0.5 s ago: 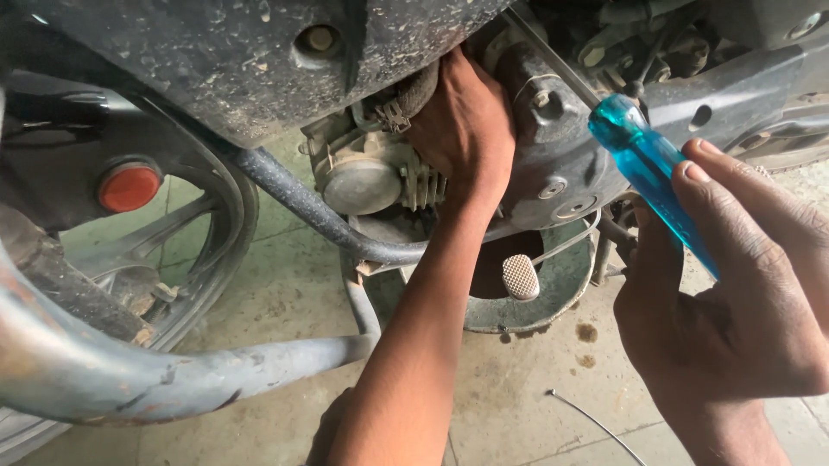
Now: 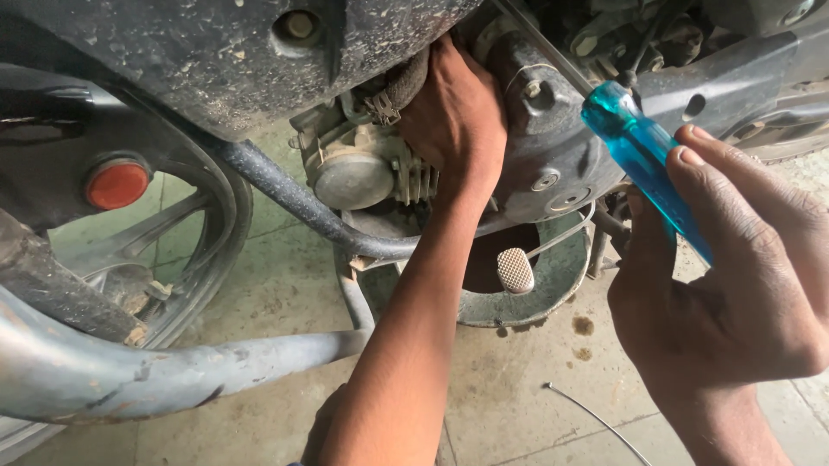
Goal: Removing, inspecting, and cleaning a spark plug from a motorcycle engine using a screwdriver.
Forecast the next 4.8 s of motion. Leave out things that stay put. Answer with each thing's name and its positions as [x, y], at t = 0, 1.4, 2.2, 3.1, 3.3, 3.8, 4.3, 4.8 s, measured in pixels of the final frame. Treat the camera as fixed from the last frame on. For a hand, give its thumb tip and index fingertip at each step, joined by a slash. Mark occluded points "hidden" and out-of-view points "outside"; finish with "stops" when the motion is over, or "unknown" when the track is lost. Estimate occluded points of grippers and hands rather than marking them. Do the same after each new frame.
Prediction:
blue-handled screwdriver: [614, 114] [593, 89] [604, 93] [626, 60] [627, 54] [640, 51] [633, 89] [605, 74]
left hand: [460, 49]/[447, 40] [456, 52]/[441, 42] [457, 52]/[444, 44] [459, 42]/[444, 31] [462, 33]/[448, 24] [467, 34]/[452, 21] [487, 39]/[483, 21] [483, 49]/[493, 42]
right hand: [659, 190]/[687, 161] [604, 156]/[664, 85] [605, 156]/[678, 97] [646, 144]/[766, 80] [627, 164]/[754, 108] [642, 138]/[770, 105] [624, 152]/[659, 56] [610, 159]/[635, 79]

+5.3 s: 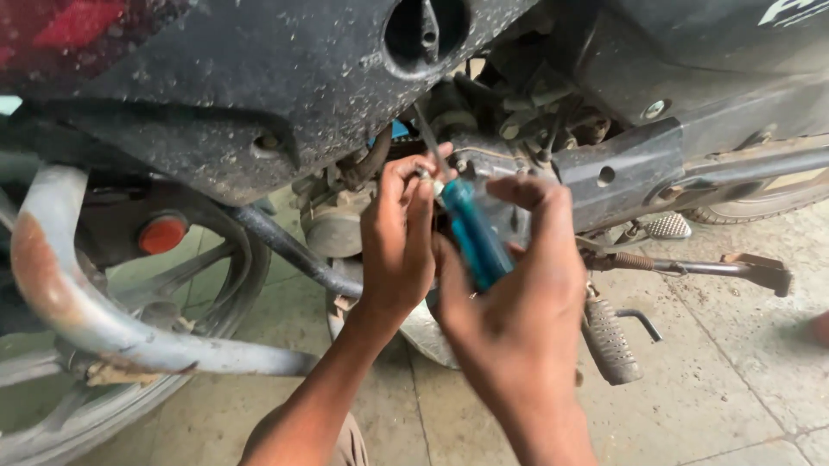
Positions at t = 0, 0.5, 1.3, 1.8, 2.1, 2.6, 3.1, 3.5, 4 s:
blue-handled screwdriver: [457, 197] [451, 192] [444, 205] [452, 196] [457, 165] [500, 145] [480, 173] [475, 199] [524, 201]
white spark plug: [431, 183] [418, 182] [422, 188] [417, 173] [423, 161] [457, 147] [454, 173] [446, 186] [461, 195]
left hand: [423, 182]/[434, 167] [406, 178]/[423, 166] [412, 180]/[428, 169] [403, 162]/[423, 155] [408, 158]/[427, 153] [440, 133]/[463, 127] [436, 161]/[458, 152] [433, 174]/[455, 166] [445, 187]/[465, 168]
right hand: [453, 240]/[502, 188] [470, 224]/[490, 196] [463, 247]/[472, 205] [456, 285]/[435, 194] [451, 211]/[461, 160] [510, 184]/[519, 149] [489, 245]/[485, 200] [486, 251]/[506, 185] [529, 220]/[544, 203]

